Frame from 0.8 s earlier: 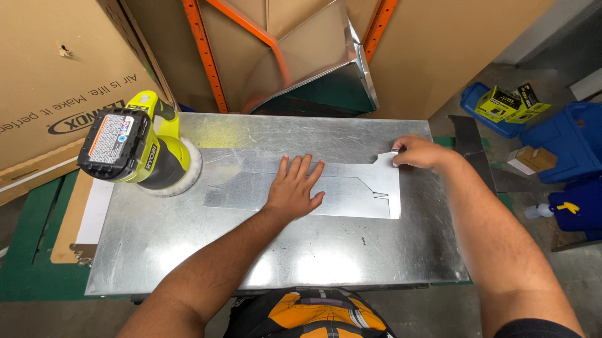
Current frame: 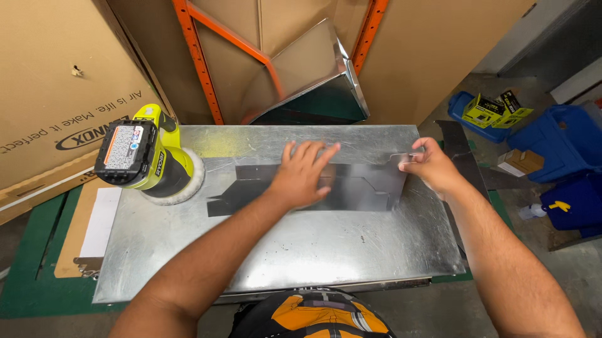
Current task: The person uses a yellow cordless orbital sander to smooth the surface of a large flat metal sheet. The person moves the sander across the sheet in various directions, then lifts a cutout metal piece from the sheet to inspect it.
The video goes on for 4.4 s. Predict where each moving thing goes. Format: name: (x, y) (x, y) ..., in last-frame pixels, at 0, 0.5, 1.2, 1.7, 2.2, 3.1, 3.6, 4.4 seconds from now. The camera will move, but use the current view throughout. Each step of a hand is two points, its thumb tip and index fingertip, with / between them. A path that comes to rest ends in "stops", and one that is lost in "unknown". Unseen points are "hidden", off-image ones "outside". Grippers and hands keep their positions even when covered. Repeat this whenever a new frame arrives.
flat cutout sheet metal piece: (309, 187) (326, 187) (323, 206) (313, 217) (308, 216) (328, 172) (330, 173) (318, 184)
left hand: (327, 188)/(336, 143) (315, 182)/(332, 153) (319, 201)/(338, 181) (315, 226)/(341, 204) (309, 224)/(338, 206) (288, 161)/(275, 129) (277, 151)/(273, 140) (259, 165)/(248, 149)
right hand: (405, 169)/(416, 147) (408, 174)/(425, 151) (418, 189)/(409, 198) (407, 208)/(409, 207) (394, 203)/(397, 197) (418, 174)/(423, 160) (416, 177)/(411, 164) (402, 162)/(405, 166)

